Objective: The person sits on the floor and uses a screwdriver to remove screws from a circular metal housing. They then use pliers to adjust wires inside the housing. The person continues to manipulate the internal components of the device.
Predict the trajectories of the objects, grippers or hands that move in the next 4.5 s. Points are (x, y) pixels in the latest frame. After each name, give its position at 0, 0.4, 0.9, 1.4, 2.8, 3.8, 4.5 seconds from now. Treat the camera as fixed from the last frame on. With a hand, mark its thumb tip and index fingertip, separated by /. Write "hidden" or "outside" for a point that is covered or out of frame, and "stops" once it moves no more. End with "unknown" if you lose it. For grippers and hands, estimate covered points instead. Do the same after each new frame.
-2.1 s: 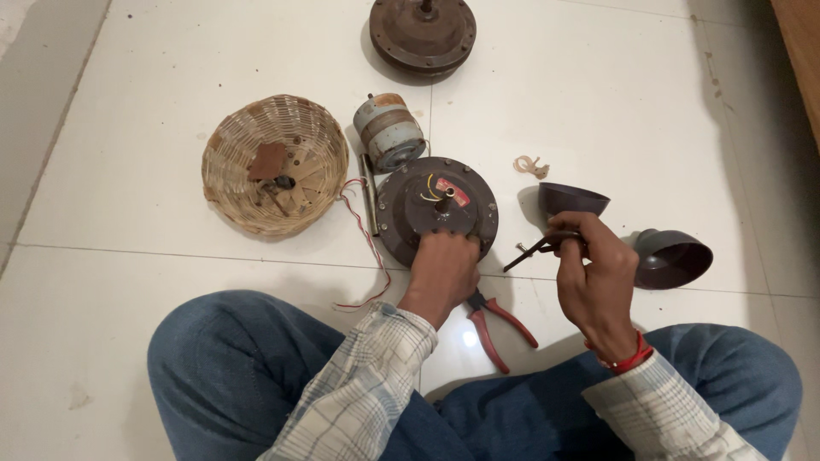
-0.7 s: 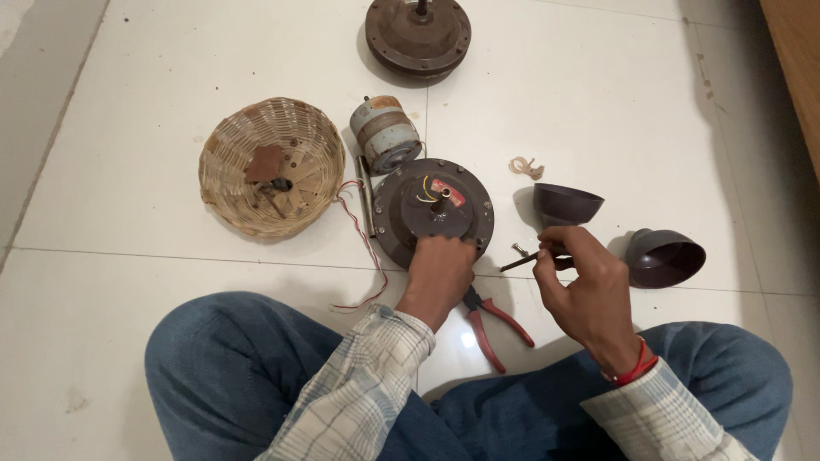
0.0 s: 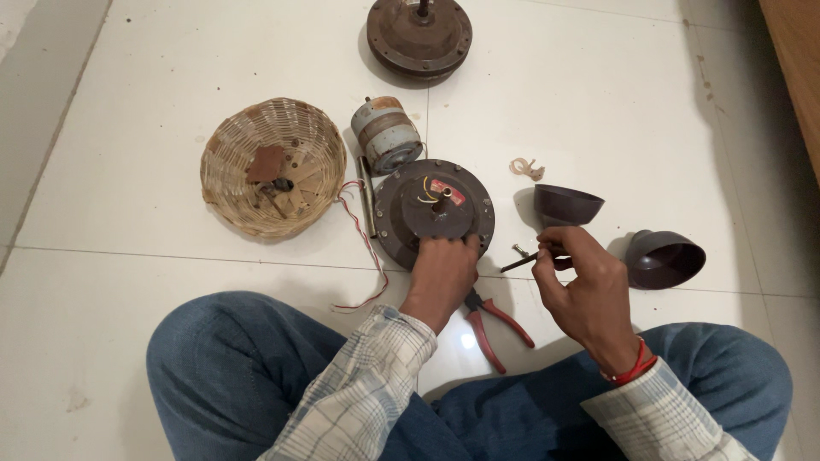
left hand: (466, 256)/(464, 252) (466, 260)/(461, 266) (463, 261)/(465, 254) (491, 259)/(472, 250) (449, 204)/(438, 195) (450, 207)/(443, 197) (450, 210)/(446, 195)
right hand: (541, 250)/(543, 236) (542, 249)/(544, 237) (543, 251)/(545, 238) (544, 252)/(546, 239) (546, 251)/(550, 239) (562, 246)/(564, 233) (551, 252)/(543, 236)

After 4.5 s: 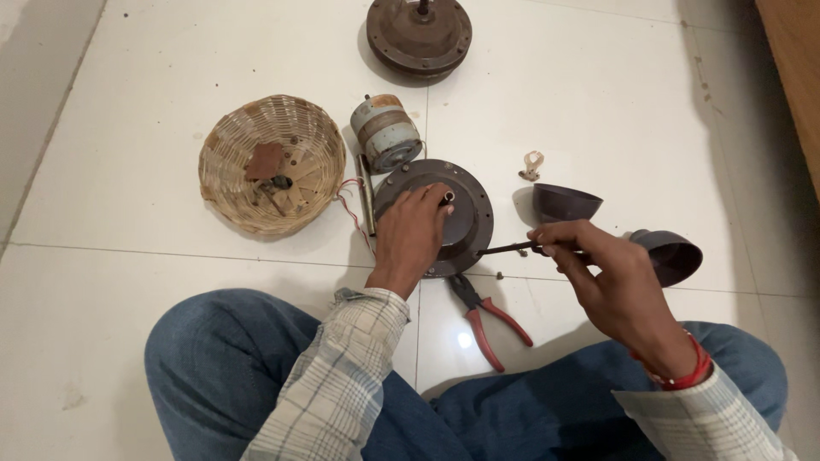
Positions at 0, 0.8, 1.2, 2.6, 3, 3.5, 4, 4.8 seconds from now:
dark metal screwdriver with loop handle: (528, 245) (521, 254) (525, 251) (523, 227) (517, 226) (521, 235) (515, 246) (510, 254)
right hand: (549, 251)/(541, 234) (548, 266)/(536, 246) (552, 262)/(540, 242) (546, 196)/(553, 192) (531, 197)/(545, 193) (536, 203)/(558, 213) (521, 224)/(542, 233) (508, 237)/(530, 246)

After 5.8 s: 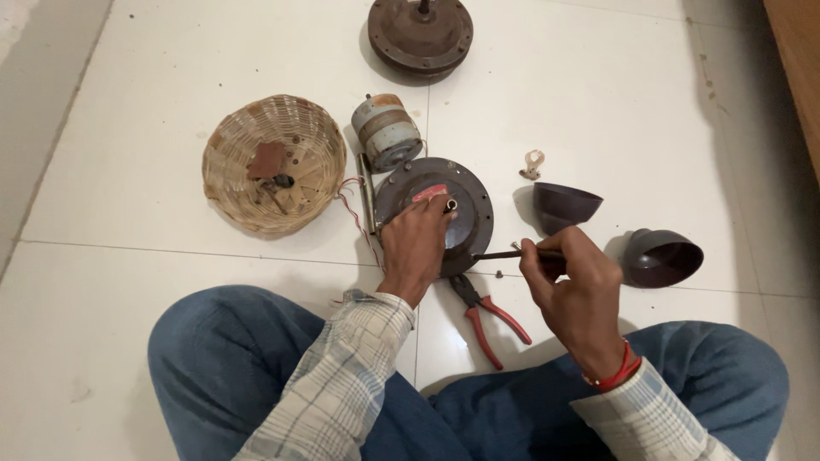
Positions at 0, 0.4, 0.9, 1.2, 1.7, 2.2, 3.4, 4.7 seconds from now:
dark metal screwdriver with loop handle: (519, 254) (518, 255) (533, 242) (534, 237) (523, 250) (511, 249) (499, 239) (499, 253)
left hand: (454, 213)/(446, 203) (453, 213)/(445, 203) (450, 209)/(444, 195) (456, 208)/(447, 194) (448, 214)/(445, 197) (441, 215)/(444, 191) (451, 259)/(451, 258) (456, 256)/(461, 260)
right hand: (521, 242)/(543, 251) (520, 247)/(541, 257) (546, 232)/(562, 233) (547, 237)/(567, 237) (536, 247)/(556, 255) (512, 248)/(537, 248) (489, 240)/(512, 226) (493, 234)/(489, 212)

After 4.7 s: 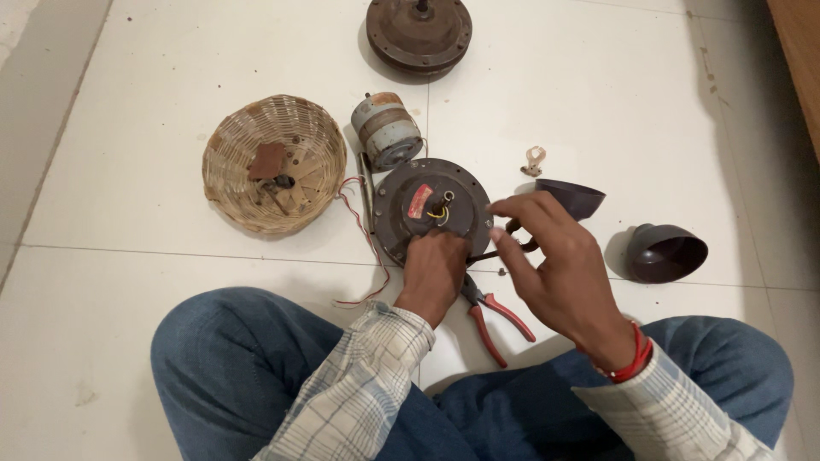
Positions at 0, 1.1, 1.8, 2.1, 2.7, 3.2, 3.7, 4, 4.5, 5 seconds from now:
dark metal screwdriver with loop handle: (502, 251) (497, 232) (507, 247) (507, 252) (503, 256) (509, 256) (514, 237) (509, 237) (510, 235) (510, 225)
right hand: (495, 232)/(491, 209) (525, 230)/(503, 216) (518, 232)/(506, 203) (524, 219)/(527, 196) (493, 220)/(511, 220) (495, 231)/(518, 219) (504, 213)/(524, 190) (516, 196)/(521, 190) (523, 203)/(512, 196) (527, 228)/(515, 195)

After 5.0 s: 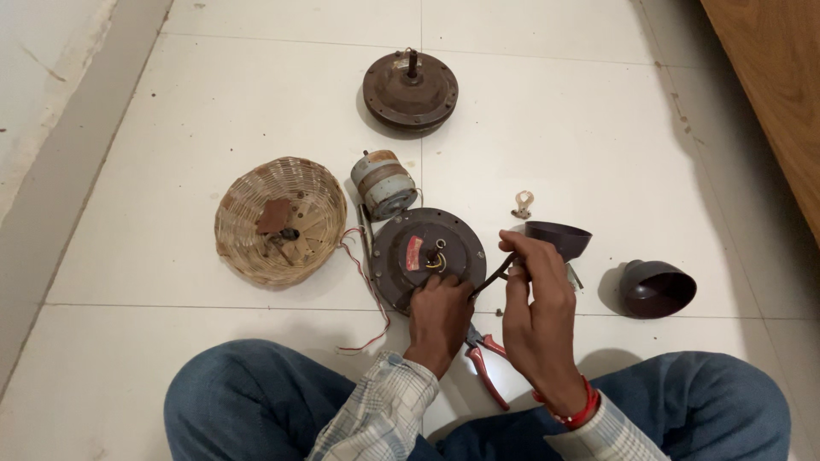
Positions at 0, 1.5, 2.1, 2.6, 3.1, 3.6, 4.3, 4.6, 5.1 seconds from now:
right hand: (519, 269)/(505, 240) (501, 263)/(517, 227) (506, 264)/(503, 220) (507, 259)/(514, 248) (514, 258)/(512, 237) (505, 257)/(515, 225) (509, 259)/(495, 227) (500, 261)/(503, 235) (496, 264)/(506, 233)

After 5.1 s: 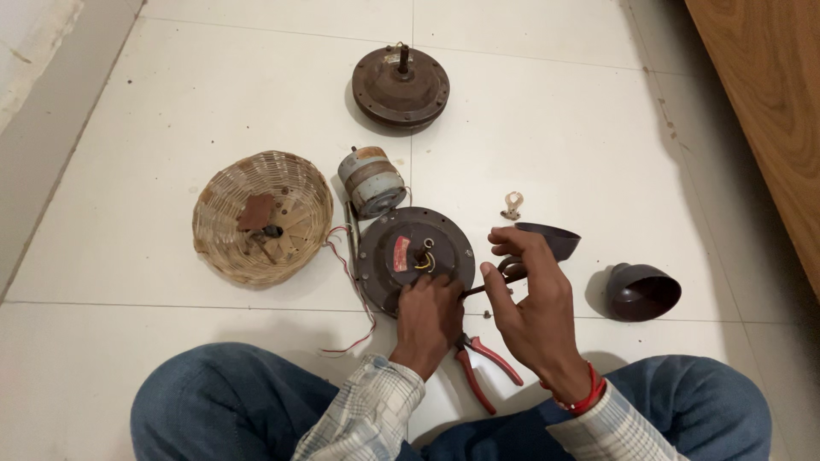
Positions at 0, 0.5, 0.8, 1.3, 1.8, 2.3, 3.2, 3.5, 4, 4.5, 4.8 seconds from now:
left hand: (461, 300)/(459, 295) (462, 295)/(462, 290) (466, 299)/(456, 293) (467, 307)/(462, 290) (465, 300)/(463, 290) (477, 301)/(468, 294) (445, 297)/(453, 274) (453, 302)/(460, 283) (461, 294)/(464, 288) (459, 294)/(467, 281) (464, 294)/(467, 282)
right hand: (485, 266)/(496, 234) (494, 262)/(498, 235) (489, 268)/(508, 232) (506, 261)/(514, 231) (497, 266)/(510, 231) (507, 268)/(513, 234) (517, 270)/(523, 253) (511, 273)/(516, 256) (506, 267)/(517, 248) (496, 248)/(520, 225) (485, 258)/(506, 245)

